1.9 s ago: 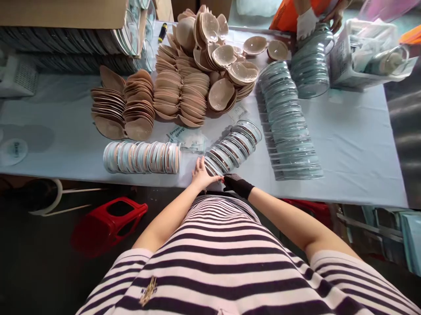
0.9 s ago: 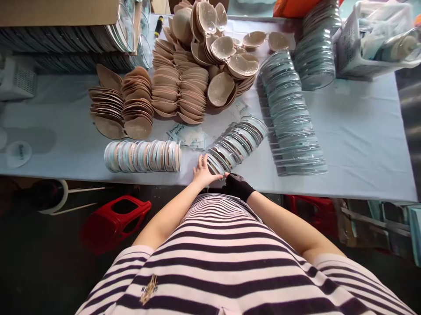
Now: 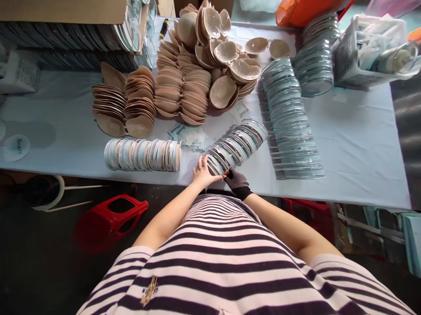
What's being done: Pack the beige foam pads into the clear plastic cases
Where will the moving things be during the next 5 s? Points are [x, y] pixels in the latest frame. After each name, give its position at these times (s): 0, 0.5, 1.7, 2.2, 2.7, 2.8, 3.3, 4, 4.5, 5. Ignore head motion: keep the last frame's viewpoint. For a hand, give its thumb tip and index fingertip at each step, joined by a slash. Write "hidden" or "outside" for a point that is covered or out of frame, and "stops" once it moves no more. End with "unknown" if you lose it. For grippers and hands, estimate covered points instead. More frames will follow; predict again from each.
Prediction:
stack of clear cases with beige pads: [236, 148] [235, 147] [237, 147] [230, 157] [213, 158] [228, 152] [349, 178] [367, 168] outside outside
left hand: [222, 177]/[207, 155] [220, 176]/[207, 154] [222, 176]/[205, 152] [219, 170]/[212, 167] [209, 163]/[216, 161] [221, 159]/[229, 158] [369, 170]/[374, 182] [410, 177]/[407, 179] [356, 182]/[353, 184] [242, 191]/[245, 187]
right hand: [224, 175]/[224, 174] [223, 177]/[223, 176] [208, 156]/[209, 156] unknown

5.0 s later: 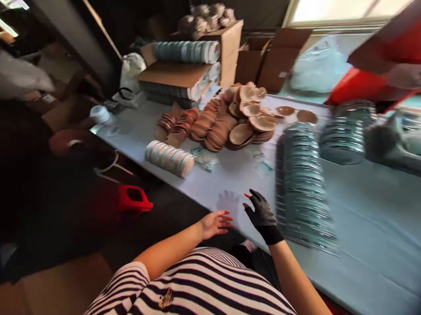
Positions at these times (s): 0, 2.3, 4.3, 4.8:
stack of clear cases with beige pads: [170, 158] [219, 193] [223, 192] [225, 191]
left hand: [223, 212]/[228, 212] [252, 177]/[252, 181] stops
right hand: [246, 203]/[245, 194] [256, 200]/[256, 197] [238, 201]/[239, 200] [237, 192]/[235, 196]

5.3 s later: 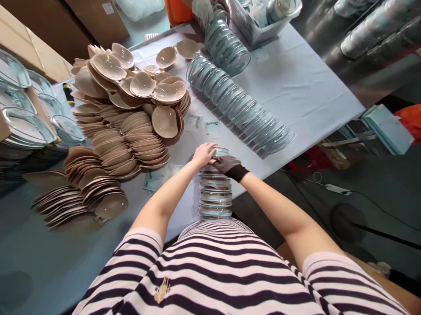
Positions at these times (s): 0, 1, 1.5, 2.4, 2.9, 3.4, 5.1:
stack of clear cases with beige pads: [215, 185] [215, 184] [214, 183] [215, 182] [211, 182] [211, 179] [209, 166]
left hand: [216, 150]/[218, 145] [219, 152]/[219, 149] [215, 154]/[214, 146] [215, 154]/[215, 147] [213, 153]/[213, 146] [213, 152]/[213, 144] [212, 197]/[187, 186]

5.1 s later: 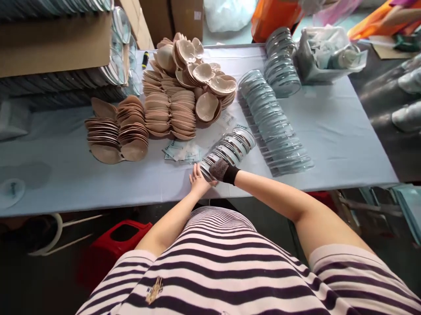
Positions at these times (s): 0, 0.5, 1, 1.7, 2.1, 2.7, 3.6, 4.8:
stack of clear cases with beige pads: [227, 153] [221, 160] [234, 154] [408, 160] [407, 142] outside hidden hidden
left hand: [215, 182]/[199, 163] [217, 182]/[199, 171] [202, 163]/[205, 159] [353, 154]/[368, 159] [352, 149]/[355, 150] [342, 154]/[333, 155] [214, 206]/[213, 202] [143, 164]/[146, 165]
right hand: [210, 173]/[208, 171] [225, 136]/[226, 132] [266, 149]/[268, 136] outside outside outside [222, 205]/[215, 202] unknown

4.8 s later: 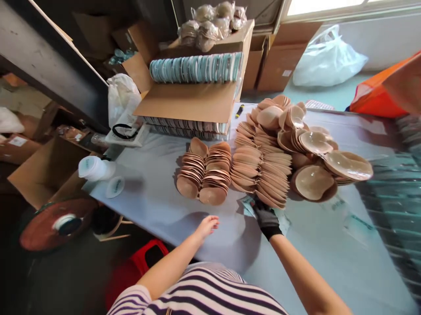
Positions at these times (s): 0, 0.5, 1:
left hand: [219, 221]/[218, 220] [164, 144]/[162, 138] [158, 115]/[163, 108]

